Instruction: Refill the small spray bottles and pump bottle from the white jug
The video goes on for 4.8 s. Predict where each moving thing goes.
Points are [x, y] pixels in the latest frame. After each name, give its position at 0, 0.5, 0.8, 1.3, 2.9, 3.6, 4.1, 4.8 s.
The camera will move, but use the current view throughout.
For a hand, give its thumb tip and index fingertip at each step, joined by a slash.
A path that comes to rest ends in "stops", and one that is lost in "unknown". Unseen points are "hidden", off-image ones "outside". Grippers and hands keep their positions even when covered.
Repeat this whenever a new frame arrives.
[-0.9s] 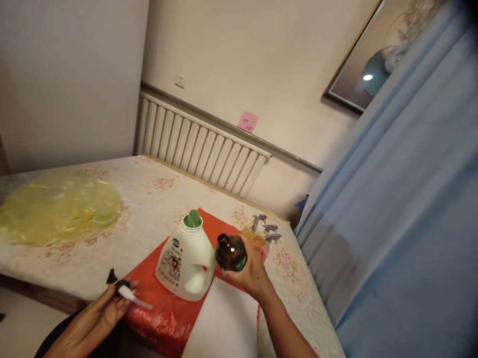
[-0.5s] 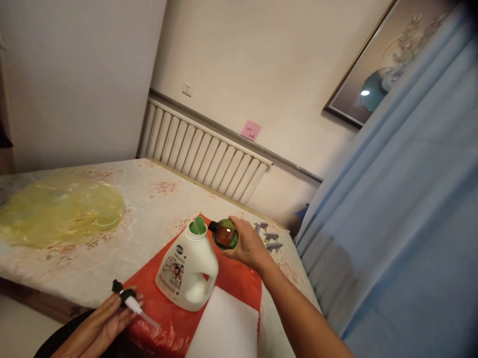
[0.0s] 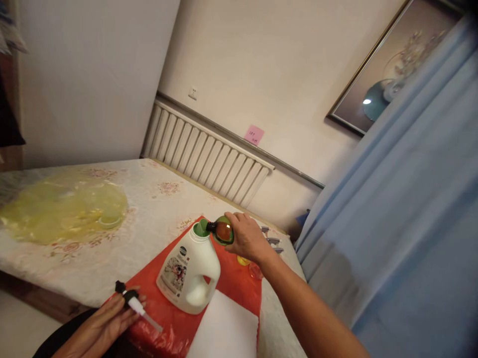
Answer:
round dark green bottle: [223, 231] [224, 230] [224, 230] [224, 229] [216, 220] [216, 220] [222, 234] [229, 302]
black and white pump head with tube: [134, 302] [134, 302] [134, 303] [134, 302] [134, 302] [134, 303] [134, 302] [189, 260]
left hand: [127, 296]/[135, 288] [129, 297]/[135, 289] [131, 298]/[136, 289] [130, 297]/[136, 289] [130, 299]/[133, 290] [128, 298]/[133, 292] [132, 299]/[130, 292] [190, 260]/[187, 246]
right hand: [228, 246]/[224, 217] [230, 245]/[225, 217] [231, 243]/[225, 217] [234, 236]/[225, 215] [223, 222]/[214, 213] [220, 222]/[214, 214] [228, 247]/[224, 221] [223, 335]/[236, 279]

